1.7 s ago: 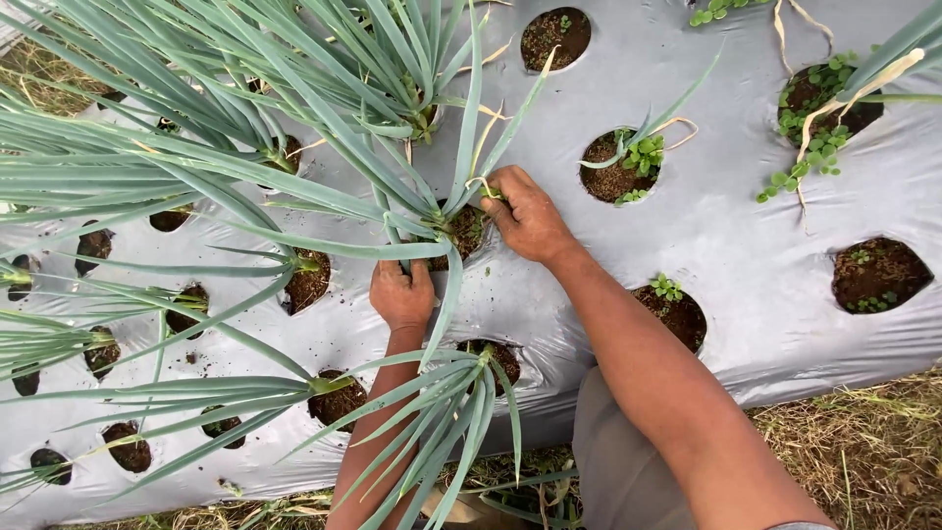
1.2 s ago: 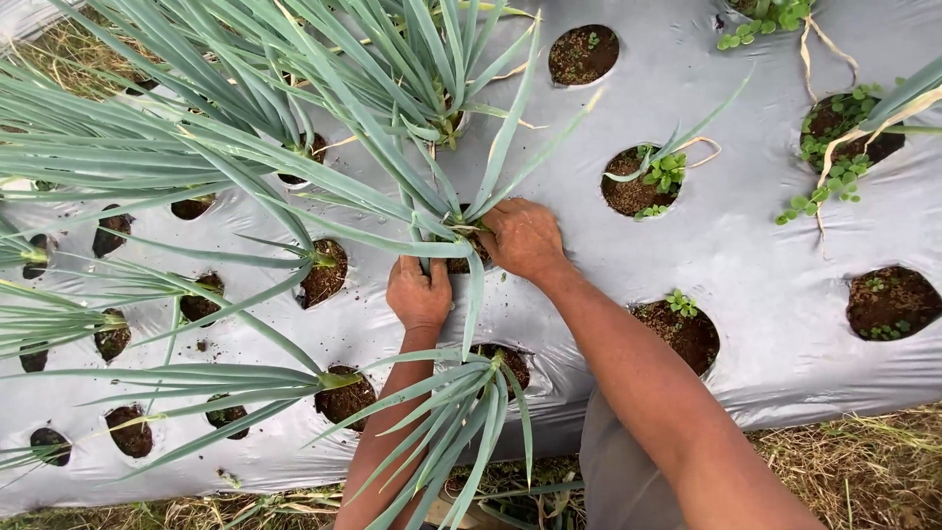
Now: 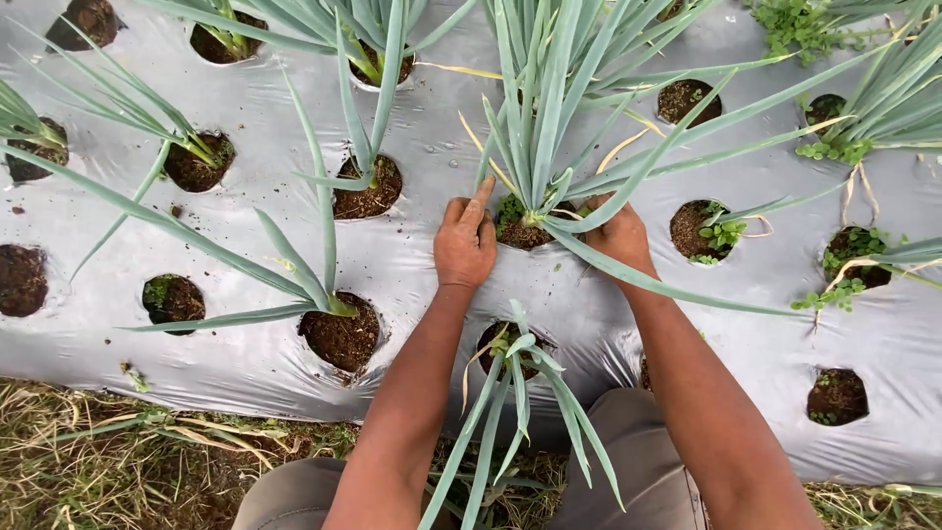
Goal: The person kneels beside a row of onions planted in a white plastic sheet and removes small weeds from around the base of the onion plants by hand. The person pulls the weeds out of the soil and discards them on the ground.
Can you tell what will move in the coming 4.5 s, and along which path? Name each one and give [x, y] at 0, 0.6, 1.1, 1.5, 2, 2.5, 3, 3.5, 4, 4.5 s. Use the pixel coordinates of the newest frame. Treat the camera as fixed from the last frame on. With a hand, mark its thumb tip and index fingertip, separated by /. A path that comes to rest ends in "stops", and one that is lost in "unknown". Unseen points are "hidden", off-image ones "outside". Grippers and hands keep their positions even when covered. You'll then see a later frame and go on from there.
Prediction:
green onion leaf: [484, 159] [453, 145] [503, 128] [455, 100] [499, 137] [500, 140] [475, 134] [487, 138] [481, 149] [475, 161]
yellow-tipped onion leaf: [483, 150] [483, 150] [512, 155] [450, 148] [465, 161] [480, 173] [495, 185] stops
left hand: [484, 216]/[491, 180] [481, 210]/[444, 169] [522, 202]/[517, 198] [482, 183]/[485, 190] [509, 214]/[512, 198] [504, 200]/[507, 200] [483, 209]/[486, 199] [505, 198]/[503, 204] [500, 200]/[498, 202] [484, 212]/[478, 203]
right hand: [584, 220]/[584, 212] [574, 218]/[572, 226] [568, 222]/[569, 233] [567, 223]/[568, 237] [562, 220]/[563, 229] stops

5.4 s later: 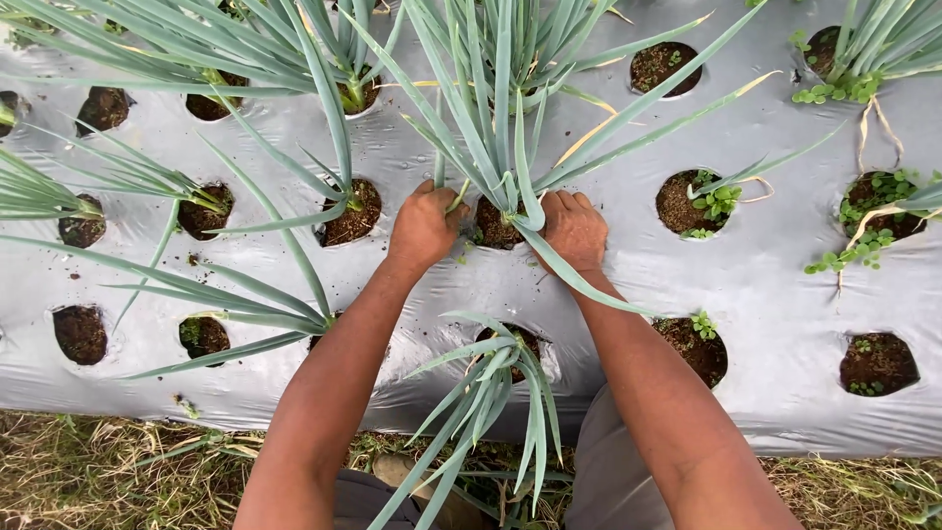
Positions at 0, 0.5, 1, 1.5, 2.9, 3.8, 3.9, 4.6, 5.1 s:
green onion leaf: [439, 159] [427, 165] [416, 171] [447, 188] [439, 389] hidden hidden hidden hidden
yellow-tipped onion leaf: [458, 197] [450, 196] [442, 195] [465, 208] [467, 436] hidden hidden hidden hidden
left hand: [463, 212]/[458, 209] [472, 239]/[470, 237] [448, 222]/[442, 223] [462, 227]/[463, 224] [433, 475]/[427, 469] [481, 396]/[482, 377] [489, 392]/[485, 375] [453, 369]/[448, 348] [461, 367]/[452, 311]
right hand: [543, 214]/[546, 223] [546, 220]/[547, 222] [546, 224]/[547, 218] [546, 226]/[548, 221] [523, 445]/[518, 437] [535, 383]/[542, 371] [537, 379]/[541, 369] [551, 266]/[559, 244] [543, 219]/[550, 217]

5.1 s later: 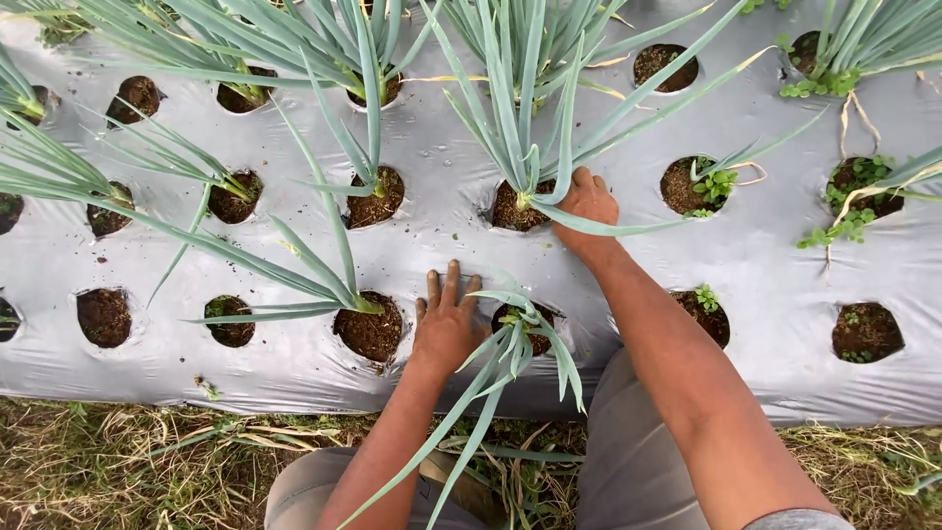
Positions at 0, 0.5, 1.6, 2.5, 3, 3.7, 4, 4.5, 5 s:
left hand: [484, 333]/[475, 282] [483, 334]/[474, 281] [494, 351]/[481, 285] [642, 367]/[647, 297] [642, 372]/[651, 291] [639, 368]/[650, 288] [667, 348]/[662, 279] [688, 274]/[676, 219] [688, 269]/[675, 213]
right hand: [558, 199]/[565, 196] [548, 218]/[557, 218] [623, 408]/[615, 411] [713, 304]/[718, 304] [704, 314]/[707, 316] [654, 320]/[655, 319] [668, 413]/[649, 388] [686, 225]/[700, 209] [748, 185]/[743, 186]

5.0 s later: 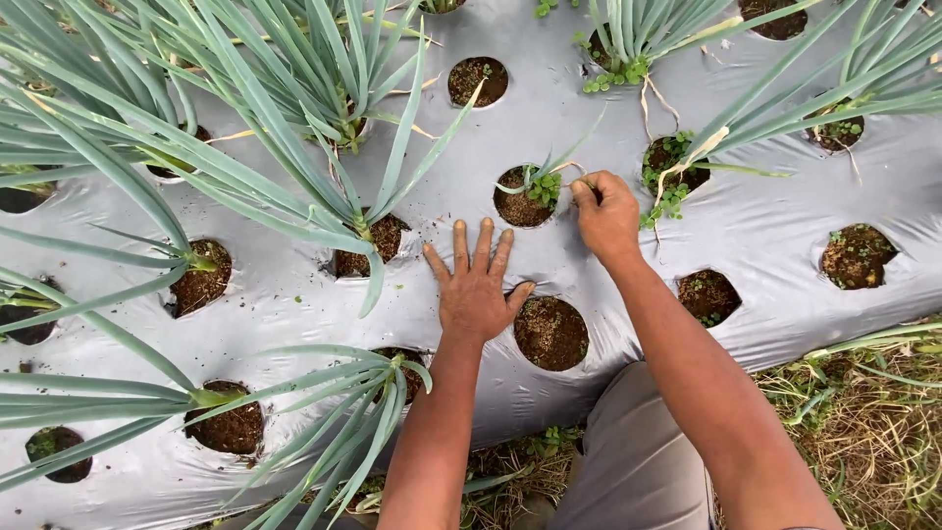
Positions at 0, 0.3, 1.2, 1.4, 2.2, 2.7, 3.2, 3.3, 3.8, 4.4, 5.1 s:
leafy green weed clump: [543, 188] [541, 185] [597, 171] [551, 181] [547, 188] [535, 440] hidden hidden hidden hidden hidden
curled dry onion leaf: [577, 171] hidden hidden hidden hidden [508, 405] hidden hidden hidden hidden hidden
left hand: [530, 282]/[508, 228] [529, 283]/[507, 228] [529, 281]/[507, 227] [530, 281]/[507, 227] [530, 283]/[507, 229] [511, 265]/[500, 228] [510, 266]/[500, 230] [509, 266]/[499, 231] [508, 266]/[500, 230] [523, 378]/[522, 335] [315, 361]/[331, 344]
right hand: [572, 184]/[569, 186] [544, 206]/[557, 176] [583, 171]/[587, 170] [540, 201]/[555, 148] [548, 193]/[541, 188] [548, 442]/[518, 429] [527, 214]/[537, 203] [527, 212]/[535, 206] [517, 338]/[507, 337] [529, 381]/[522, 376] [448, 289]/[449, 288]

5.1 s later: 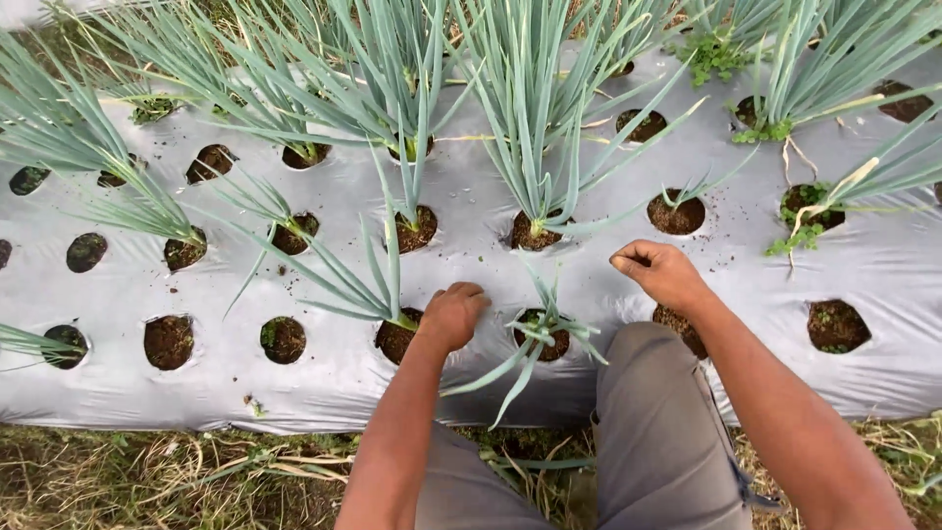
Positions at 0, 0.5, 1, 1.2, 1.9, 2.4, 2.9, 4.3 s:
left hand: [475, 308]/[487, 299] [497, 196]/[498, 183] [523, 159]/[512, 146] [521, 160]/[509, 146] [489, 147]/[492, 153] [504, 151]/[503, 148] [488, 147]/[492, 149] [517, 156]/[501, 143]
right hand: [616, 252]/[614, 254] [547, 163]/[559, 157] [529, 138]/[536, 150] [538, 145]/[538, 149] [556, 139]/[554, 145] [549, 148]/[552, 155] [550, 144]/[550, 147] [559, 130]/[563, 135]

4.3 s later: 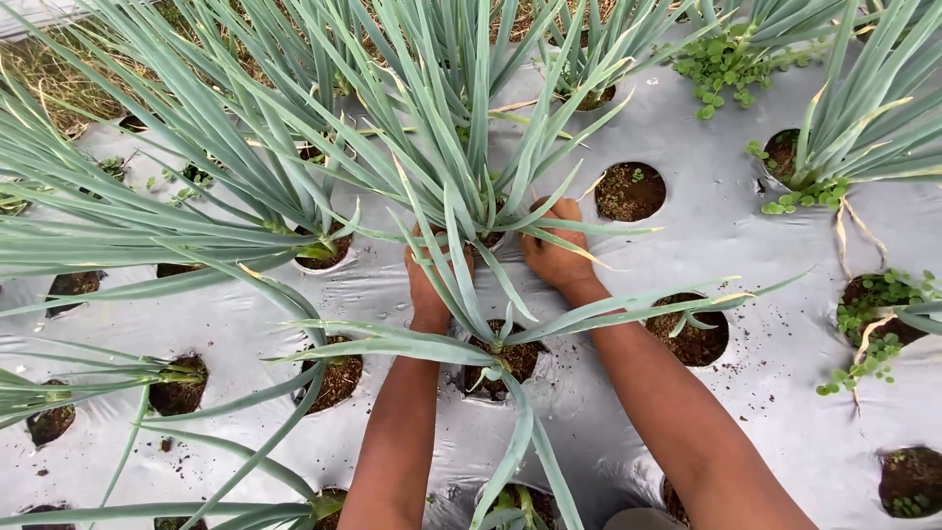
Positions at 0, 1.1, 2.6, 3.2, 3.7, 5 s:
left hand: [473, 247]/[451, 228] [436, 241]/[429, 229] [455, 224]/[454, 211] [457, 226]/[446, 219] [454, 217]/[453, 219] [472, 247]/[461, 244]
right hand: [526, 218]/[532, 224] [505, 193]/[517, 174] [515, 236]/[512, 223] [520, 243]/[519, 225] [535, 248]/[535, 225] [526, 275]/[534, 276]

